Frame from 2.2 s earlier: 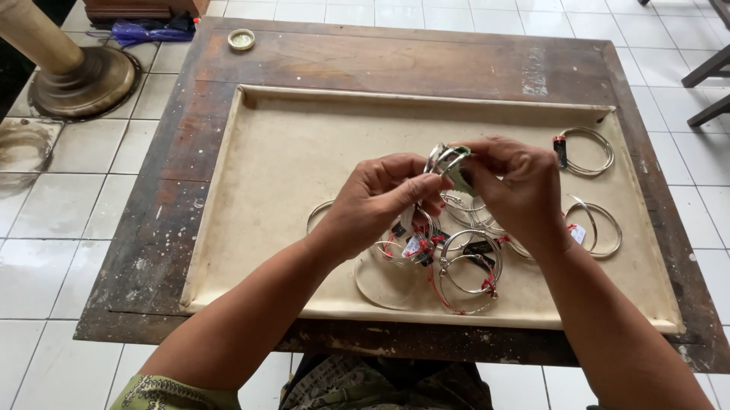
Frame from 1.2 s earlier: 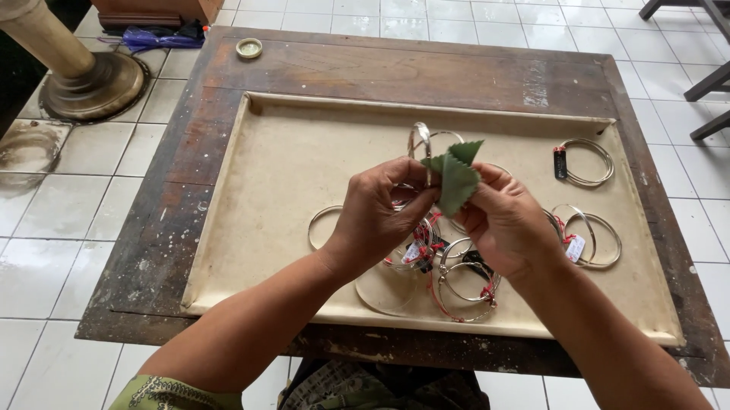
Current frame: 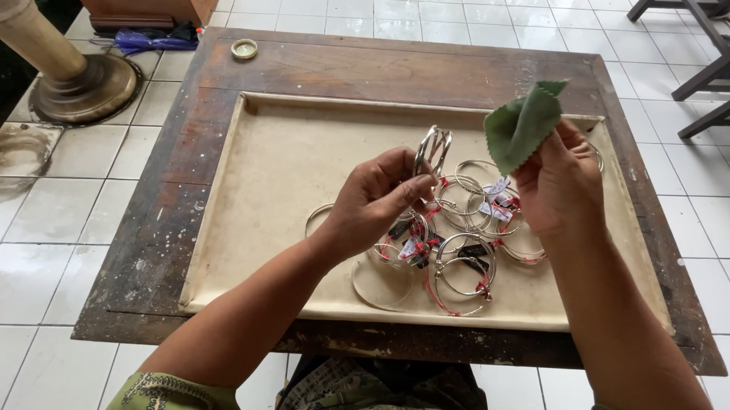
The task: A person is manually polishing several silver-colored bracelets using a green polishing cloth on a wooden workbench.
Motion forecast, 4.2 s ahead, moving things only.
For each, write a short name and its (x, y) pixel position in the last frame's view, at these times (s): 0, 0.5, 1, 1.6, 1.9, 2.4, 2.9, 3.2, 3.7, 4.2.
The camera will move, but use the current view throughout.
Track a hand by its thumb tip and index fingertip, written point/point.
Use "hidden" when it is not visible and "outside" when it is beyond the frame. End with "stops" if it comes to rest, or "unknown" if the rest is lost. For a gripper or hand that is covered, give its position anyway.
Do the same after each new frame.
green polishing cloth: (521, 125) (448, 172) (448, 171) (462, 174) (453, 166) (449, 174) (446, 177) (427, 190) (415, 188) (484, 141)
silver multi-ring bracelet: (431, 159) (444, 202) (452, 196) (473, 202) (466, 191) (445, 198) (429, 156) (415, 157) (396, 161) (383, 143)
left hand: (428, 184)/(435, 180) (449, 212)/(448, 219) (457, 234)/(457, 233) (455, 238)/(457, 238) (455, 229)/(448, 232) (443, 197)/(450, 219) (396, 151)/(417, 169) (394, 141)/(401, 118) (384, 134)/(387, 105) (367, 122)/(392, 97)
right hand: (538, 119)/(531, 113) (455, 173)/(443, 155) (452, 165)/(442, 154) (472, 166)/(453, 157) (456, 167)/(441, 160) (472, 173)/(441, 158) (447, 178)/(444, 172) (416, 199)/(424, 198) (434, 188)/(432, 179) (503, 138)/(493, 118)

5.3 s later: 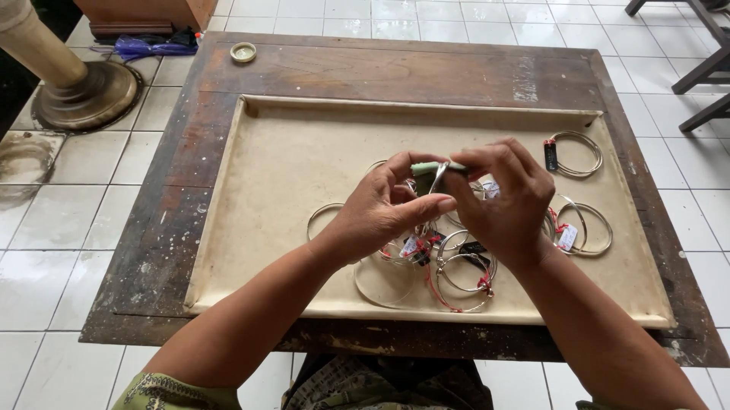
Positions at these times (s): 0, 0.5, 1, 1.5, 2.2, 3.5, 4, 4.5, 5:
green polishing cloth: (436, 174) (441, 185) (424, 192) (421, 192) (445, 179) (432, 179) (417, 191) (463, 175) hidden
silver multi-ring bracelet: (435, 191) (439, 176) (432, 186) (442, 201) (439, 201) (448, 195) (426, 174) (374, 124) (398, 143)
left hand: (449, 208)/(448, 168) (427, 175)/(445, 132) (435, 234)/(455, 132) (447, 239)/(446, 156) (442, 226)/(452, 184) (457, 242)/(458, 149) (440, 217)/(432, 136) (401, 160)/(369, 91) (424, 190)/(399, 106)
right hand: (445, 159)/(456, 157) (457, 158)/(449, 181) (429, 171)/(447, 214) (438, 174)/(445, 192) (452, 174)/(468, 181) (446, 165)/(467, 130) (428, 178)/(413, 176) (471, 170)/(464, 144) (562, 171)/(572, 154)

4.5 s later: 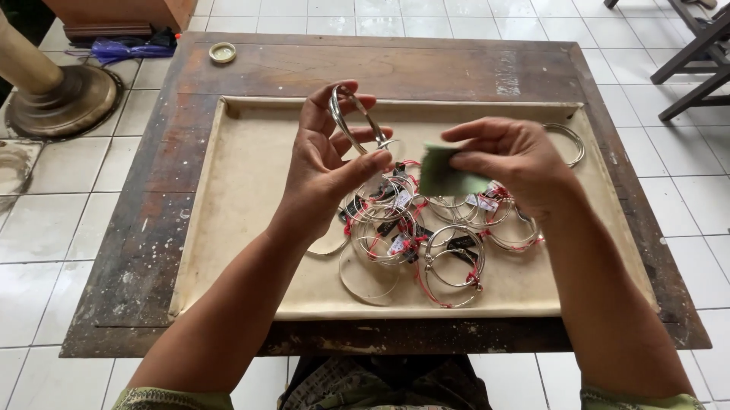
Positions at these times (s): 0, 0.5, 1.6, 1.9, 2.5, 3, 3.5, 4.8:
green polishing cloth: (449, 171) hidden (432, 179) (449, 137) (459, 136) (407, 165) (433, 152) (435, 160)
silver multi-ring bracelet: (357, 123) (383, 142) hidden hidden hidden hidden hidden hidden
silver multi-ring bracelet with black tag: (561, 146) (561, 146) (414, 187) (419, 171) (408, 157) (417, 188) (424, 176) (434, 186)
left hand: (386, 159)/(352, 90) (411, 187)/(382, 104) (401, 158)/(414, 170) (405, 180)/(416, 175) (411, 180)/(412, 173) (417, 186)/(412, 190) (416, 182)/(417, 183) (430, 205)/(431, 199)
right hand: (457, 165)/(449, 139) (547, 163)/(556, 146) (439, 178)/(435, 179) (464, 156)/(454, 139) (491, 136)/(494, 124) (414, 165)/(413, 155) (435, 156)/(436, 152) (424, 156)/(417, 149)

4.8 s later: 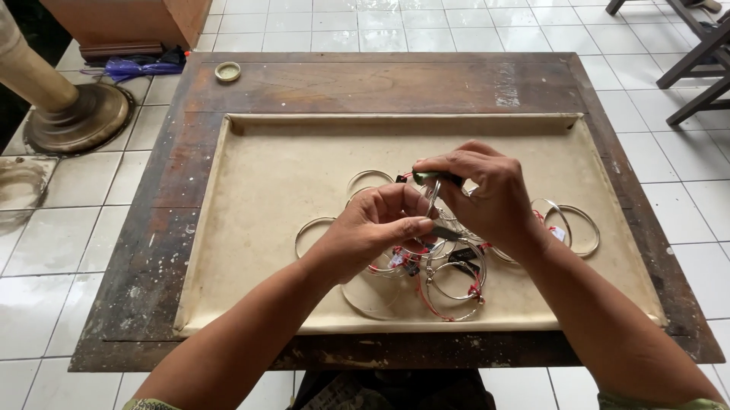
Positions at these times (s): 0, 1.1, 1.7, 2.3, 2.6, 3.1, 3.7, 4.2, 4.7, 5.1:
green polishing cloth: (435, 179) (406, 176) (430, 167) (414, 172) (425, 164) (415, 174) (434, 174) (389, 221) (400, 220) (395, 215)
silver multi-ring bracelet with black tag: (433, 205) (409, 208) (423, 189) (423, 191) (437, 196) (428, 204) (416, 162) (387, 191) (386, 185) (382, 180)
left hand: (431, 224)/(431, 217) (418, 207)/(422, 205) (415, 199)/(417, 201) (415, 214)/(415, 204) (432, 213)/(439, 212) (429, 219)/(429, 217) (375, 158)/(388, 166) (378, 152)/(390, 145) (408, 177)/(403, 136) (394, 172)/(397, 132)
right hand: (424, 175)/(417, 168) (420, 195)/(411, 178) (440, 157)/(435, 158) (421, 176)/(417, 178) (449, 159)/(431, 154) (436, 178)/(417, 172) (429, 179)/(431, 175) (393, 221)/(388, 211) (396, 221)/(393, 210) (402, 219)/(390, 199)

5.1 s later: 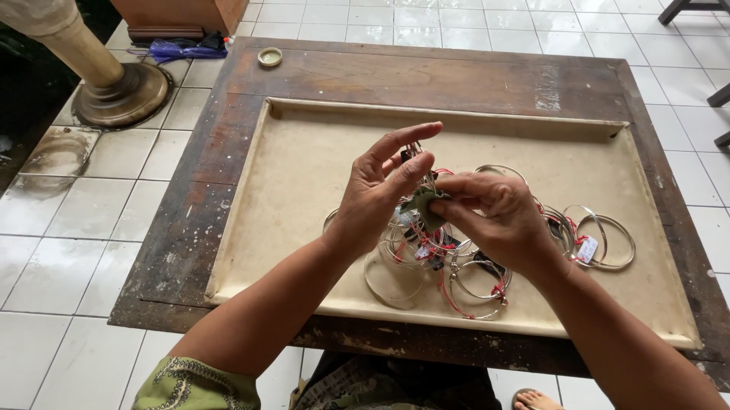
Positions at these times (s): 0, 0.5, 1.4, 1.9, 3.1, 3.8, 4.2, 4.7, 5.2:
green polishing cloth: (425, 207) (435, 206) (418, 214) (470, 170) (462, 164) (458, 162) (457, 161) (466, 168) (472, 173)
silver multi-ring bracelet with black tag: (417, 171) (425, 173) (417, 176) (453, 175) (475, 178) (473, 182) (462, 188) (459, 171) (459, 169)
left hand: (432, 162)/(438, 123) (439, 169)/(440, 134) (424, 152)/(423, 134) (430, 157)/(437, 174) (466, 211)/(467, 220) (469, 219)/(470, 219) (456, 194)/(458, 211) (437, 171)/(449, 191) (440, 172)/(459, 188)
right hand: (432, 211)/(423, 191) (440, 204)/(432, 193) (421, 210)/(418, 199) (473, 165)/(472, 158) (463, 157)/(462, 152) (465, 165)/(468, 153) (466, 161)/(462, 154) (459, 158)/(464, 150) (465, 157)/(471, 158)

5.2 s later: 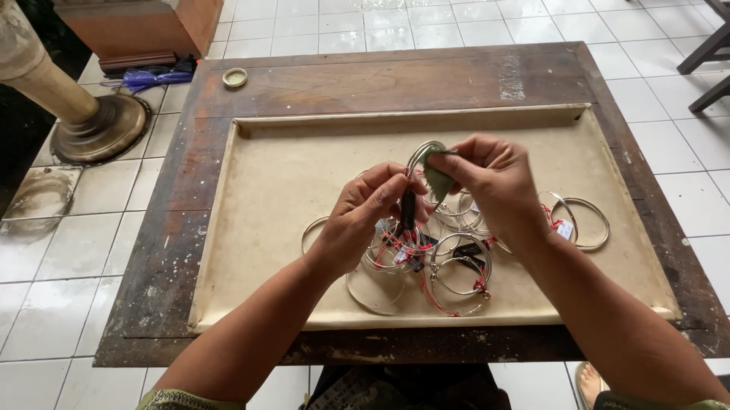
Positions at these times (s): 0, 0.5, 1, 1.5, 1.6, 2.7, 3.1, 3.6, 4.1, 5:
green polishing cloth: (439, 173) (422, 172) (420, 194) (473, 116) (467, 132) (447, 140) (449, 140) (441, 156) (436, 161) (431, 158)
silver multi-ring bracelet with black tag: (424, 171) (414, 196) (401, 143) (409, 156) (408, 155) (406, 156) (414, 162) (433, 183) (416, 172) (411, 171)
left hand: (403, 177)/(426, 189) (413, 193)/(417, 208) (369, 156)/(386, 160) (411, 180)/(413, 167) (406, 184)/(412, 170) (404, 181)/(411, 174) (401, 178)/(409, 167) (418, 202)/(428, 198) (408, 193)/(407, 187) (422, 201)/(420, 195)
right hand: (430, 157)/(436, 158) (430, 181)/(419, 184) (416, 184)/(413, 178) (487, 136)/(483, 103) (473, 141)/(472, 113) (447, 154)/(447, 126) (452, 151)/(453, 128) (450, 154)/(457, 152) (444, 171)/(448, 159) (439, 162)/(437, 156)

